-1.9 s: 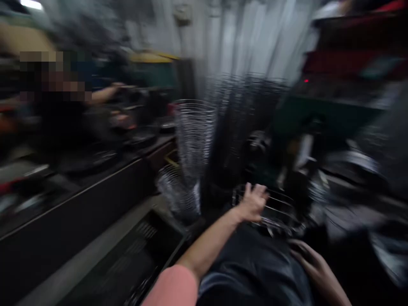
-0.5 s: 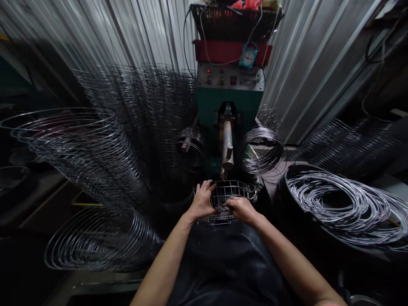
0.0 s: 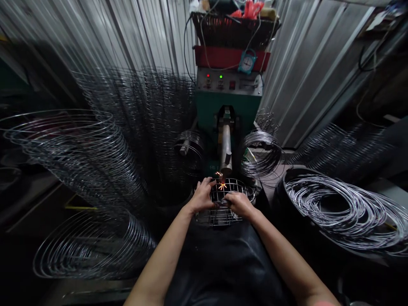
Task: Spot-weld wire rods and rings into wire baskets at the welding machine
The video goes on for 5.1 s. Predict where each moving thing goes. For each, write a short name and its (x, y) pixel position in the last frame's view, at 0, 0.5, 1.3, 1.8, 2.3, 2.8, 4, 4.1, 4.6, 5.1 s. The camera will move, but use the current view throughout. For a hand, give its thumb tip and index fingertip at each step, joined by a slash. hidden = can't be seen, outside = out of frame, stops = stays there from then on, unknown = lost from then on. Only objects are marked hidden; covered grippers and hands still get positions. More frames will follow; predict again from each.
round wire basket: (222, 201) (221, 194) (221, 189) (222, 196) (219, 195) (220, 212) (222, 201) (222, 198) (222, 186) (222, 184)
wire grid jig: (224, 196) (223, 189) (223, 184) (224, 190) (219, 192) (220, 208) (224, 196) (224, 193) (224, 182) (223, 180)
bunch of short wire rods: (224, 201) (228, 195) (262, 236) (261, 258) (258, 250) (225, 211) (226, 203) (227, 197) (246, 218) (258, 231)
left hand: (218, 207)/(217, 182) (218, 198)/(215, 176) (217, 191)/(212, 172) (218, 200)/(213, 176) (207, 208)/(195, 185) (211, 225)/(207, 196) (217, 206)/(216, 183) (216, 203)/(214, 181) (215, 193)/(211, 173) (214, 190)/(212, 172)
right hand: (227, 203)/(222, 202) (226, 198)/(225, 192) (260, 230)/(258, 229) (255, 255)/(252, 252) (253, 249)/(252, 244) (224, 215)/(220, 216) (225, 203)/(222, 202) (224, 200)/(222, 199) (245, 219)/(243, 214) (258, 227)/(257, 224)

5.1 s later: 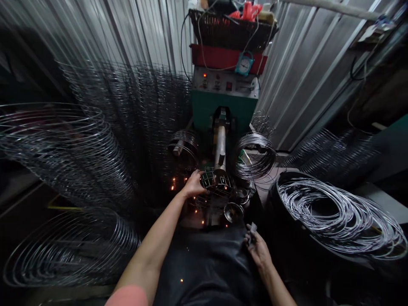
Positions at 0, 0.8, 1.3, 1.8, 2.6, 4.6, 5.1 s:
round wire basket: (215, 187) (212, 197) (209, 204) (214, 214) (214, 209) (212, 190) (192, 183)
wire grid jig: (217, 183) (212, 194) (209, 201) (216, 210) (216, 205) (214, 185) (193, 182)
bunch of short wire rods: (251, 235) (264, 234) (250, 249) (219, 218) (217, 214) (246, 233) hidden
right hand: (251, 230)/(250, 228) (260, 233)/(260, 230) (245, 249)/(243, 245) (215, 221)/(211, 218) (221, 220)/(212, 215) (246, 229)/(246, 227) unknown

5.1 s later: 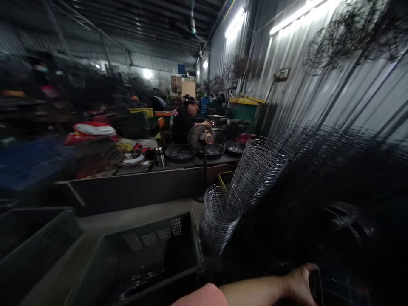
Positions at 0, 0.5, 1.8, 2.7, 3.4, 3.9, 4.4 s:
round wire basket: (331, 287) outside outside outside outside outside hidden
wire grid jig: (334, 287) outside outside outside outside outside hidden
left hand: outside/(317, 265) outside outside outside outside outside unknown

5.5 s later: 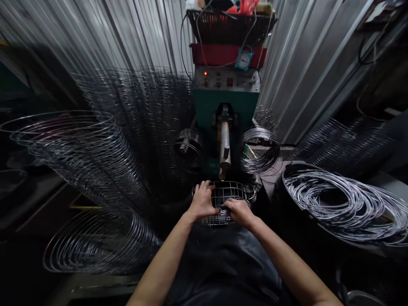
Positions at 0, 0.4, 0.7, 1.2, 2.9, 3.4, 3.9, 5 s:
round wire basket: (222, 202) (221, 197) (221, 197) (221, 190) (217, 199) (219, 208) (222, 204) (218, 189)
wire grid jig: (224, 198) (224, 192) (224, 192) (223, 185) (218, 195) (219, 204) (223, 200) (221, 184)
bunch of short wire rods: (225, 207) (224, 197) (225, 198) (231, 199) (236, 216) (224, 207) (224, 206) (224, 189)
left hand: (216, 210)/(214, 187) (216, 202)/(214, 180) (217, 199)/(215, 179) (217, 192)/(213, 174) (205, 206)/(195, 188) (213, 216)/(210, 192) (214, 209)/(213, 187) (217, 191)/(214, 176)
right hand: (229, 211)/(221, 207) (228, 202)/(220, 199) (228, 199)/(220, 197) (227, 201)/(225, 193) (232, 225)/(226, 222) (225, 213)/(220, 214) (226, 213)/(219, 207) (224, 192)/(221, 188)

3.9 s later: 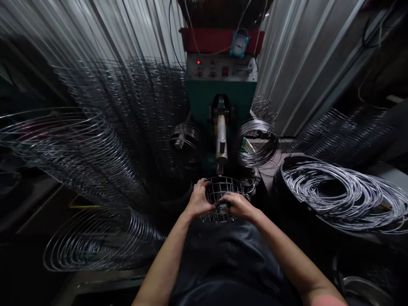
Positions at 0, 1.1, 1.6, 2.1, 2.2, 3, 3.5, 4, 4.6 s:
round wire basket: (221, 199) (217, 184) (220, 176) (216, 178) (216, 177) (215, 202) (218, 198) (219, 196) (217, 188)
wire grid jig: (222, 195) (219, 179) (221, 171) (216, 174) (216, 173) (217, 197) (220, 194) (220, 191) (220, 183)
bunch of short wire rods: (222, 201) (222, 184) (247, 205) (258, 213) (256, 218) (221, 200) (223, 200) (222, 196) (224, 185)
left hand: (213, 204)/(211, 182) (215, 186)/(212, 171) (215, 178)/(210, 164) (209, 190)/(196, 172) (208, 188)/(196, 172) (210, 208)/(209, 183) (213, 204)/(212, 180) (213, 198)/(212, 177) (215, 188)/(213, 171)
right hand: (224, 208)/(218, 203) (222, 187)/(219, 184) (244, 201)/(243, 199) (254, 212)/(255, 209) (251, 218)/(251, 215) (217, 202)/(215, 202) (224, 205)/(217, 202) (224, 199)/(217, 196) (223, 189)/(218, 186)

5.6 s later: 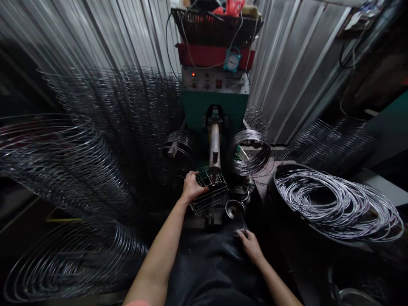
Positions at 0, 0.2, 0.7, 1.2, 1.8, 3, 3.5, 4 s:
round wire basket: (209, 190) (209, 194) (210, 190) (214, 201) (213, 206) (210, 210) (143, 273) outside
wire grid jig: (210, 185) (211, 189) (211, 185) (215, 194) (216, 200) (213, 197) (186, 195) (176, 218)
bunch of short wire rods: (243, 233) (243, 234) (242, 234) (242, 244) (244, 220) (222, 185) (206, 182) (182, 186)
left hand: (206, 188)/(200, 174) (207, 188)/(200, 175) (207, 188)/(201, 174) (208, 198)/(204, 179) (210, 208)/(207, 185) (203, 205)/(204, 207) (114, 264)/(127, 258) outside
right hand: (237, 230)/(236, 236) (237, 229)/(236, 235) (237, 231)/(236, 238) (234, 239)/(233, 242) (239, 216)/(238, 219) (218, 184)/(222, 189) (199, 178)/(203, 182) (176, 172)/(182, 179)

